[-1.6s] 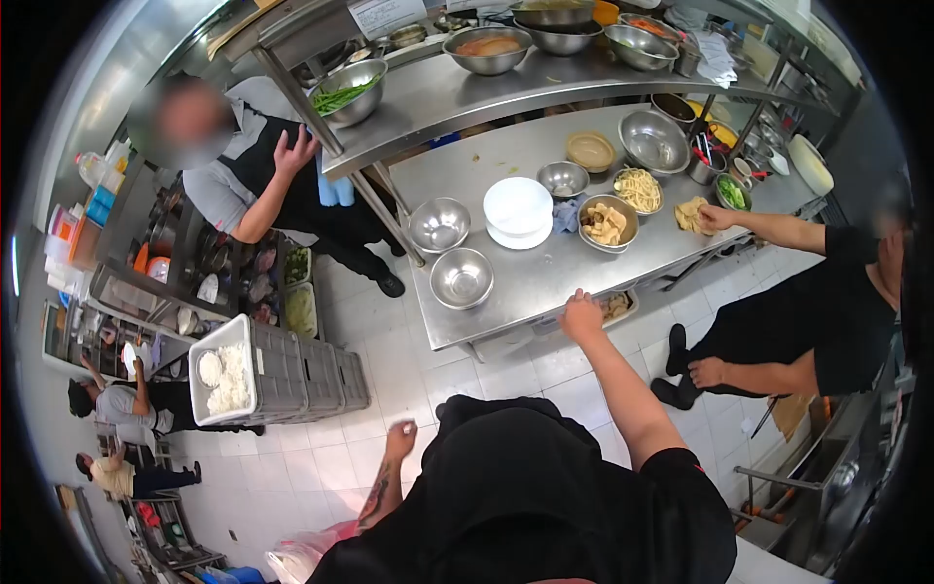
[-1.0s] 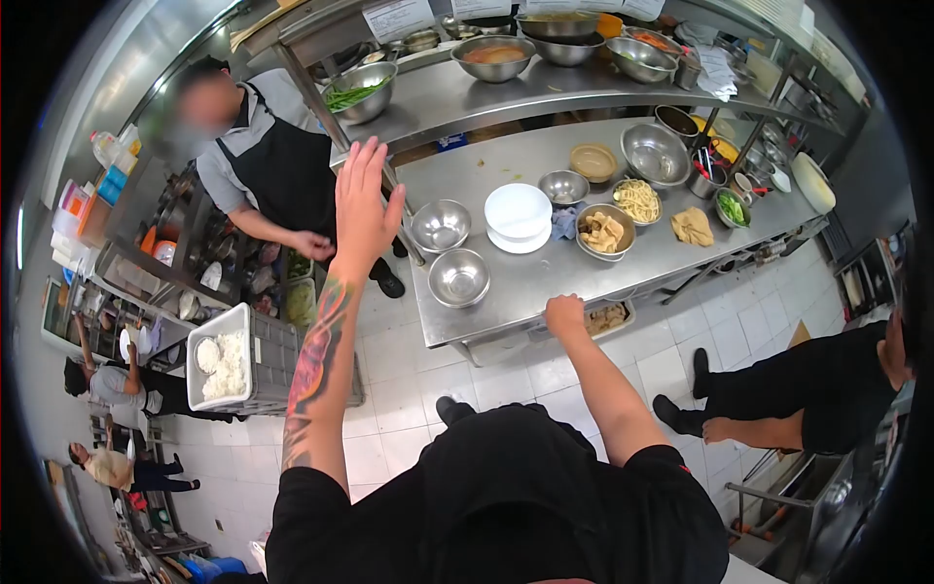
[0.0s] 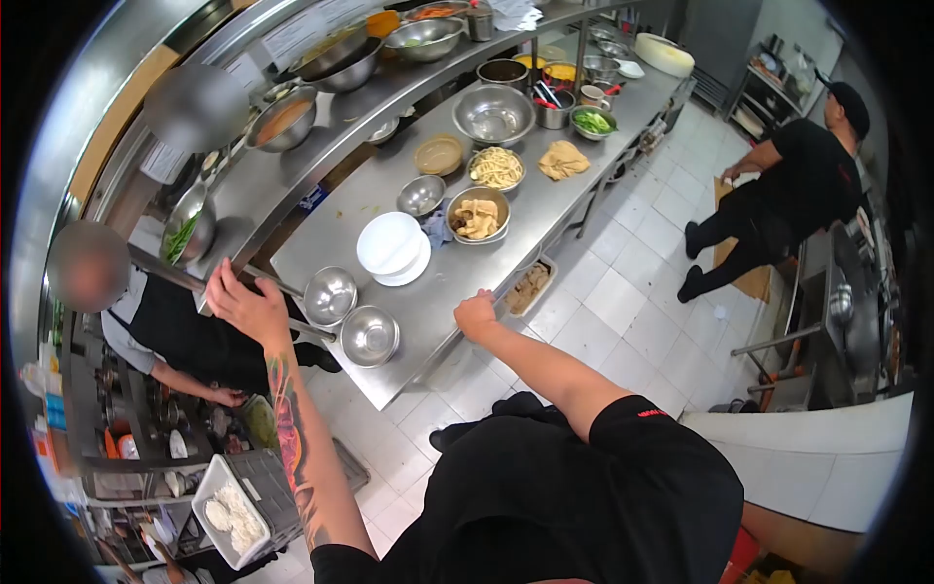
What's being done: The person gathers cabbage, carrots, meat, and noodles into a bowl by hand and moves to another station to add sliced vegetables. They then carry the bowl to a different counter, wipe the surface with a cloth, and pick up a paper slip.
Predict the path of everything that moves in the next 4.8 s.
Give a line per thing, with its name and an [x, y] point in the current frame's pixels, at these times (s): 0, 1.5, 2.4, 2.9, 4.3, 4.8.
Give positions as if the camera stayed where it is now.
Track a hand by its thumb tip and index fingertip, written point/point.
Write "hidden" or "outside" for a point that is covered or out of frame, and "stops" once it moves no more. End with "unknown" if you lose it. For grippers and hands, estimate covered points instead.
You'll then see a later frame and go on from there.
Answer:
tan cleaning cloth: [563, 161] [563, 161] [563, 161] [636, 174] [559, 224] [599, 183]
medium steel mixing bowl: hidden hidden [499, 304] [554, 221] [554, 209] [453, 233]
left hand: [256, 275]/[226, 255] [250, 272]/[222, 258] [493, 318]/[494, 319] [552, 224]/[554, 230] [554, 212]/[552, 214] [463, 248]/[466, 251]
right hand: [469, 312]/[472, 308] [373, 168]/[376, 164] [538, 201]/[539, 203] [636, 172]/[633, 172] [566, 209]/[556, 210] [602, 172]/[594, 178]

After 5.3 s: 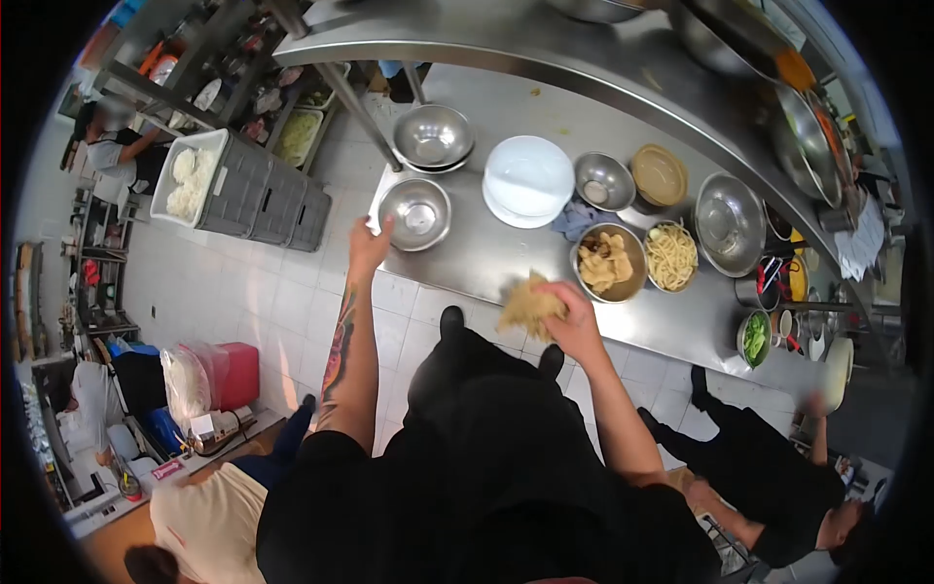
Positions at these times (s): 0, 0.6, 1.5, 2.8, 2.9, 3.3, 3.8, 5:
tan cleaning cloth: [528, 307] [476, 267] hidden [515, 82] [490, 71] [531, 143] [562, 143] [565, 393]
white bowl and plate stack: [528, 180] [528, 180] [528, 179] [488, 259] [488, 260] [486, 259] [447, 283] [388, 321]
left hand: [395, 210]/[388, 214] [384, 213]/[383, 208] [494, 200]/[480, 201] [452, 288]/[444, 290] [452, 290]/[445, 292] [451, 287]/[442, 288] [409, 297]/[399, 296] [350, 316]/[344, 310]
right hand: [547, 315]/[538, 289] [480, 258]/[471, 251] [580, 116]/[577, 101] [523, 80]/[518, 74] [496, 69]/[488, 63] [535, 129]/[518, 119] [563, 150]/[573, 136] [566, 398]/[562, 384]

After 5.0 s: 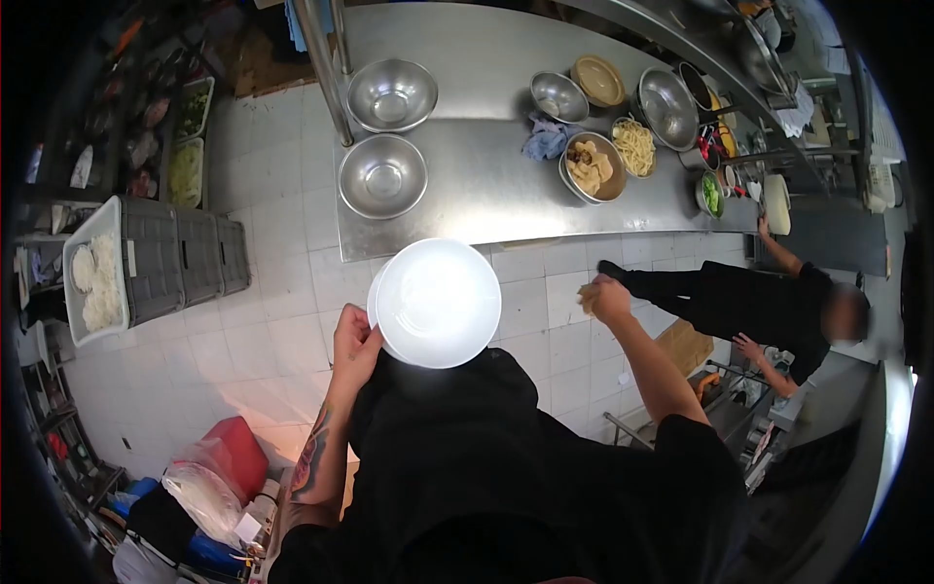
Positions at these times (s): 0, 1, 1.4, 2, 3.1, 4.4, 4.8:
tan cleaning cloth: [590, 296] [422, 217] [439, 224] [666, 229] [641, 262] [668, 254] [650, 256]
white bowl and plate stack: [436, 302] [359, 342] [410, 299] [515, 206] [505, 173] stops
small steel mixing bowl: [559, 98] [559, 98] [559, 98] [559, 98] [555, 99] [671, 266] [667, 246]
left hand: [382, 319]/[372, 317] [327, 376]/[315, 378] [364, 333]/[350, 330] [478, 228]/[469, 224] [527, 87]/[511, 81] [662, 262]/[658, 262] [653, 239]/[652, 234]
right hand: [597, 300]/[587, 290] [421, 224]/[427, 212] [443, 241]/[437, 213] [682, 224]/[681, 226] [650, 254]/[655, 250] [673, 258]/[686, 246] [657, 258]/[657, 243]

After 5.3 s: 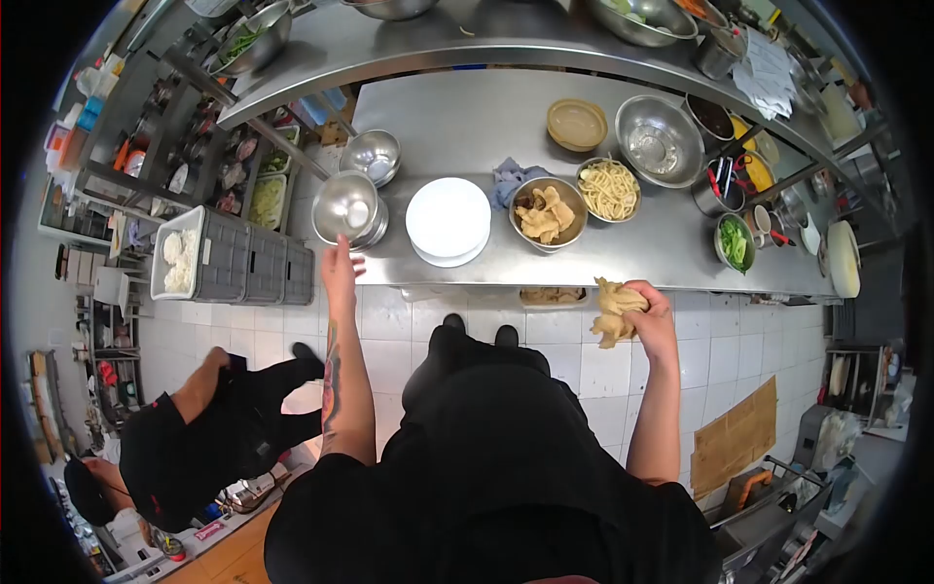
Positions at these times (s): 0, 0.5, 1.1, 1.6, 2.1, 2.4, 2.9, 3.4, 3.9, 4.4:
tan cleaning cloth: [616, 310] [638, 243] [654, 231] stops
left hand: [341, 234]/[348, 241] [431, 335]/[429, 330] [380, 360]/[378, 366] [417, 281]/[408, 275] [440, 287]/[418, 271] [445, 285]/[424, 278] [440, 284]/[412, 268] [386, 284]/[364, 272] [386, 284]/[368, 278] [387, 283]/[370, 279]
right hand: [629, 313]/[623, 291] [621, 264]/[625, 240] [635, 255]/[647, 232] [609, 277]/[623, 254] [611, 276]/[619, 260] [613, 271]/[616, 264] [605, 285]/[622, 252] [598, 286]/[619, 257] [597, 286]/[625, 248] [600, 283]/[627, 247]

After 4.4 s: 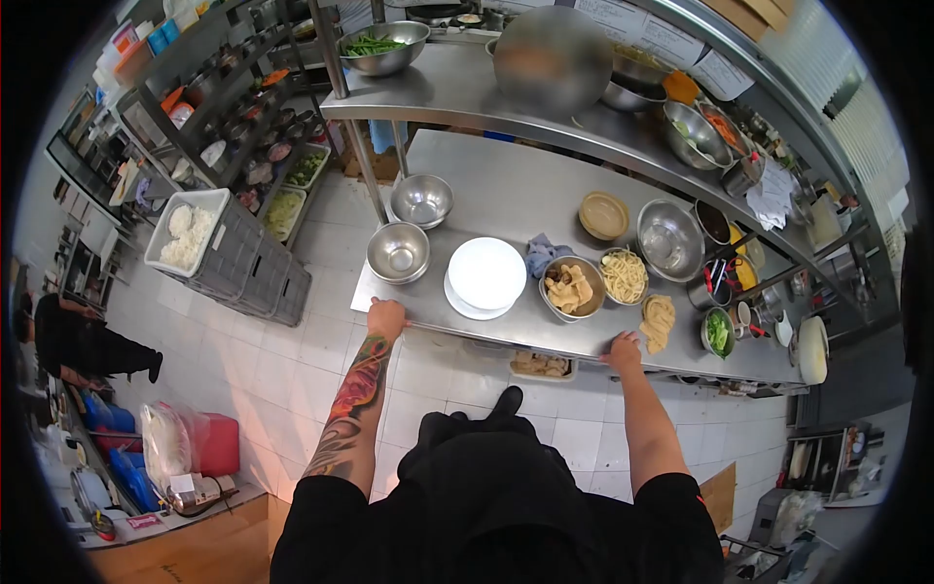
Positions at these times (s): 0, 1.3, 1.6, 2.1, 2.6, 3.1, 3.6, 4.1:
white printed paper slip: [568, 13] [568, 13] [568, 13] [568, 13] [568, 13] [560, 13] [553, 31] [543, 31]
left hand: [411, 322]/[395, 314] [410, 322]/[394, 313] [410, 322]/[393, 313] [410, 321]/[392, 311] [466, 278]/[465, 279] [581, 63]/[579, 26] [581, 58]/[583, 49] [583, 52]/[586, 29]

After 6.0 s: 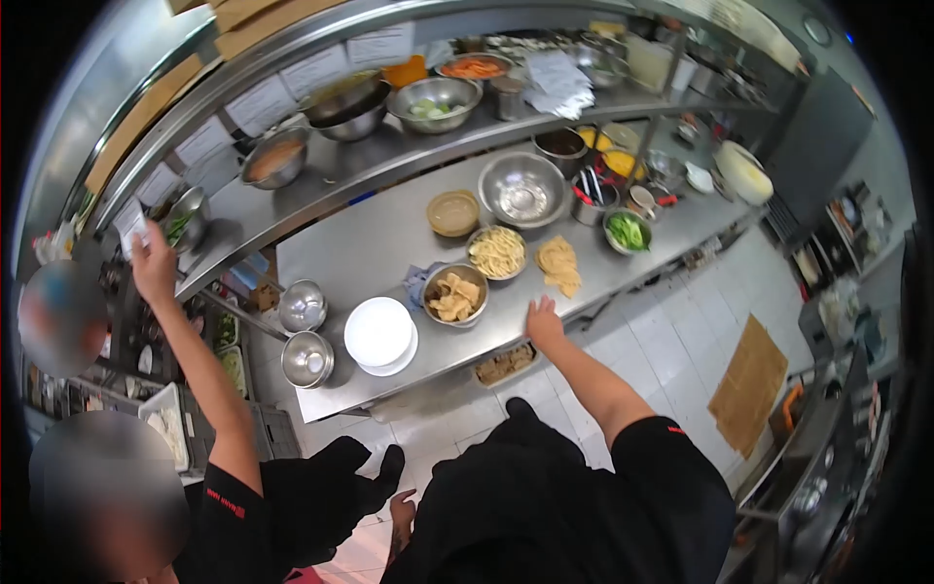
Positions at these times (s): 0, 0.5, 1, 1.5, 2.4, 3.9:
left hand: [382, 478]/[382, 463] [453, 484]/[448, 478] [477, 495]/[479, 497] [421, 525]/[422, 527] [423, 525]/[414, 525] [787, 268]/[788, 267]
right hand: [527, 329]/[534, 296] [523, 330]/[530, 312] [521, 335]/[532, 317] [488, 370]/[491, 337] [463, 389]/[463, 354] [741, 455]/[739, 459]

